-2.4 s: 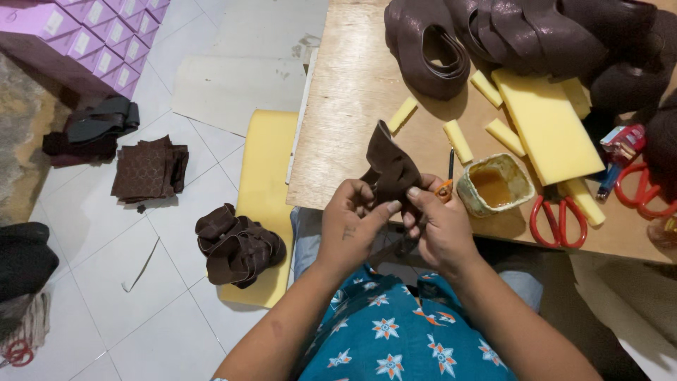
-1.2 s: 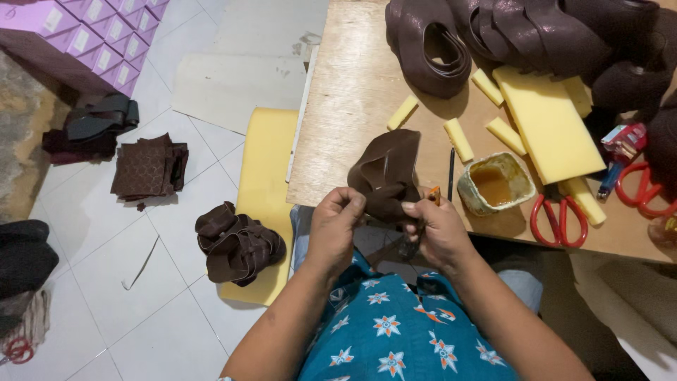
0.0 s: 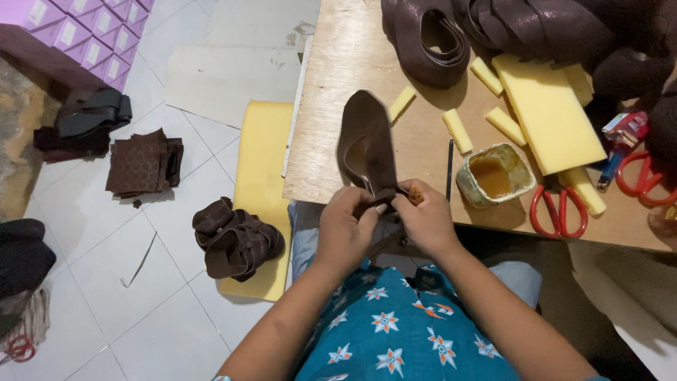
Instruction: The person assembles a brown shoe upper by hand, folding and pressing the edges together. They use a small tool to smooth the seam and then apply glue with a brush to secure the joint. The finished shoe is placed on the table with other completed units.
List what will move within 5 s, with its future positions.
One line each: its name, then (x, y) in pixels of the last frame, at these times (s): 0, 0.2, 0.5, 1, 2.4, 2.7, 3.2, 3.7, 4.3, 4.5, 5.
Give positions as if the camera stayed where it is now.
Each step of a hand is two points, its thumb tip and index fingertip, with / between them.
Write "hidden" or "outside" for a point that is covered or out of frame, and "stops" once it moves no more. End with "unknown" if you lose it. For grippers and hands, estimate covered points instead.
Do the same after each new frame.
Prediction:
brown leather shoe upper: (368, 150) (385, 164) (372, 167) (364, 162) (363, 157) (376, 157) (369, 185) (364, 206) (359, 213) (386, 201) (335, 162)
small orange-handled tool: (414, 196) (417, 197) (418, 200) (406, 193) (426, 184) (432, 184) (427, 192) (431, 200) (405, 216) (431, 193) (434, 184)
left hand: (378, 208)/(369, 206) (366, 199)/(364, 198) (362, 191)/(355, 187) (360, 207)/(355, 203) (368, 185)/(365, 176) (366, 196)/(372, 177) (347, 176)/(355, 170) (340, 173)/(346, 163) (351, 174)/(355, 165) (347, 181)/(338, 173) (368, 174)/(362, 167)
right hand: (393, 193)/(389, 185) (392, 210)/(386, 201) (391, 210)/(384, 201) (386, 198)/(398, 190) (399, 189)/(403, 187) (402, 183)/(401, 178) (400, 192)/(400, 184) (396, 200)/(399, 190) (388, 208)/(394, 203) (410, 186)/(414, 189) (415, 179)/(411, 192)

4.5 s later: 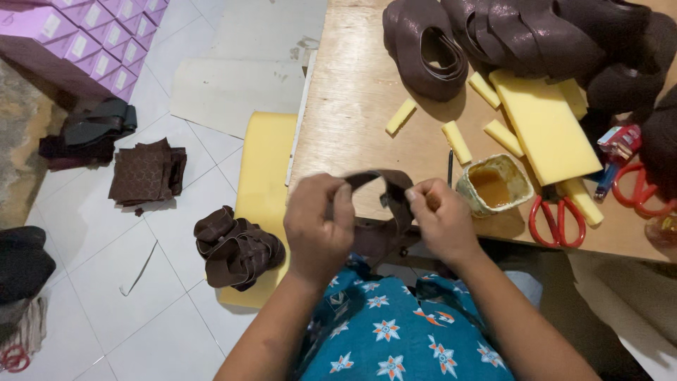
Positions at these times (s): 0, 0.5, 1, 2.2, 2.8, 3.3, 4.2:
brown leather shoe upper: (387, 210) (337, 172) (343, 164) (343, 159) (351, 159) (398, 166) (411, 154)
small orange-handled tool: (432, 202) (434, 194) (436, 191) (407, 193) (413, 201) (436, 192) (488, 169)
left hand: (349, 189)/(341, 182) (369, 184)/(364, 177) (389, 186)/(387, 170) (387, 196)/(388, 174) (387, 192)/(397, 164) (381, 187)/(376, 164) (356, 176)/(354, 161)
right hand: (411, 196)/(415, 199) (415, 189)/(412, 202) (418, 188)/(413, 197) (419, 205)/(400, 182) (416, 215)/(412, 194) (408, 195)/(409, 186) (454, 168)/(461, 145)

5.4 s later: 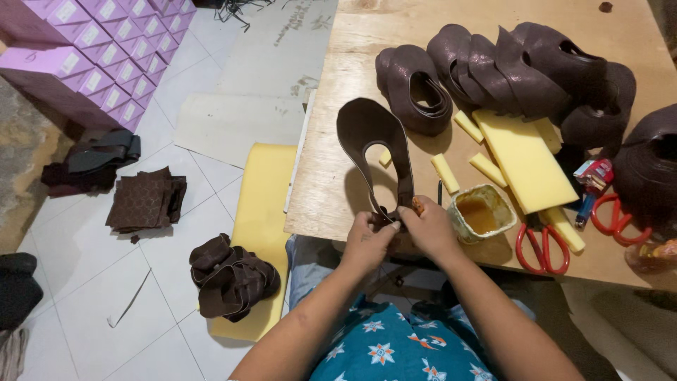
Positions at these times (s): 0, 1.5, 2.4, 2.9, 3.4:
left hand: (395, 223)/(383, 217) (377, 176)/(376, 147) (385, 183)/(384, 159) stops
right hand: (402, 208)/(407, 206) (382, 164)/(384, 142) (384, 169)/(383, 152) stops

